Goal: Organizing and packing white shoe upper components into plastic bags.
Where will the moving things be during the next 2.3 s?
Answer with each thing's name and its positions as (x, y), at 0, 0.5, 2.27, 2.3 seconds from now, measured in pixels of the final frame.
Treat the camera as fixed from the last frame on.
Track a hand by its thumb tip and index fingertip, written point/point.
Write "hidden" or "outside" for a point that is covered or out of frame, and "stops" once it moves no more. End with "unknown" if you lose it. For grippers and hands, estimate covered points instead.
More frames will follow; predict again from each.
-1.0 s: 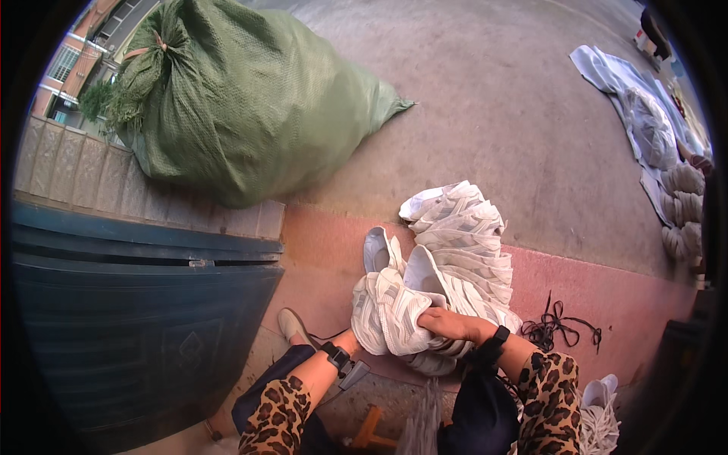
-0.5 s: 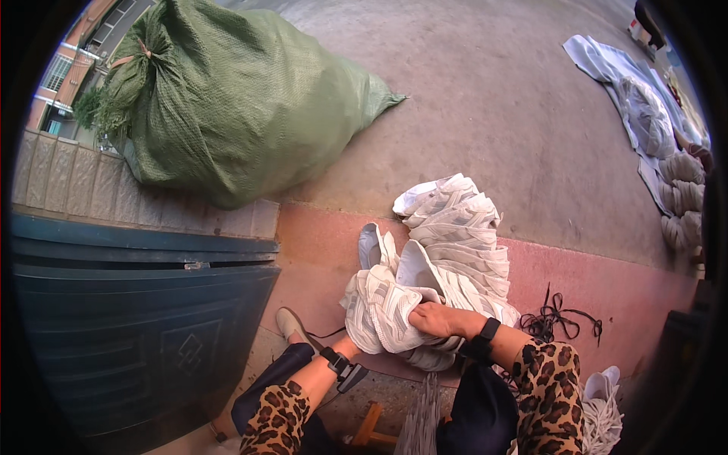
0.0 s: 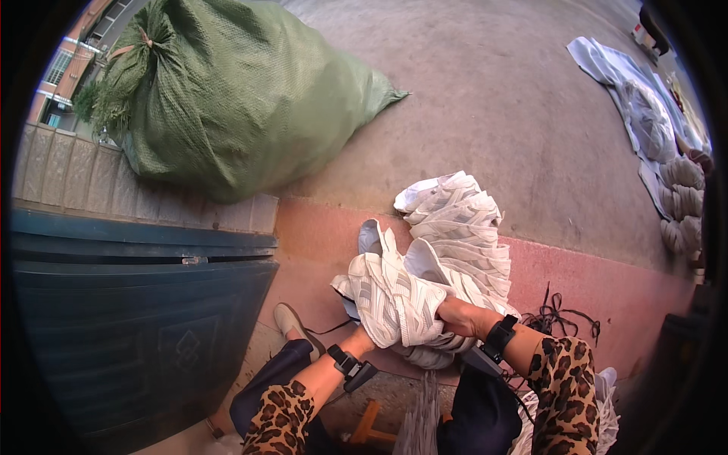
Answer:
stack of white shoe uppers: (392, 300) (386, 302) (335, 285) (335, 285)
black shoelace: (329, 330) (329, 330) (431, 284) (442, 289)
left hand: (407, 317)/(404, 289) (398, 318)/(396, 293) (407, 296)/(411, 272) (427, 305)/(431, 276)
right hand: (418, 301)/(408, 299) (407, 321)/(392, 301) (467, 279)/(460, 292) (460, 284)/(452, 293)

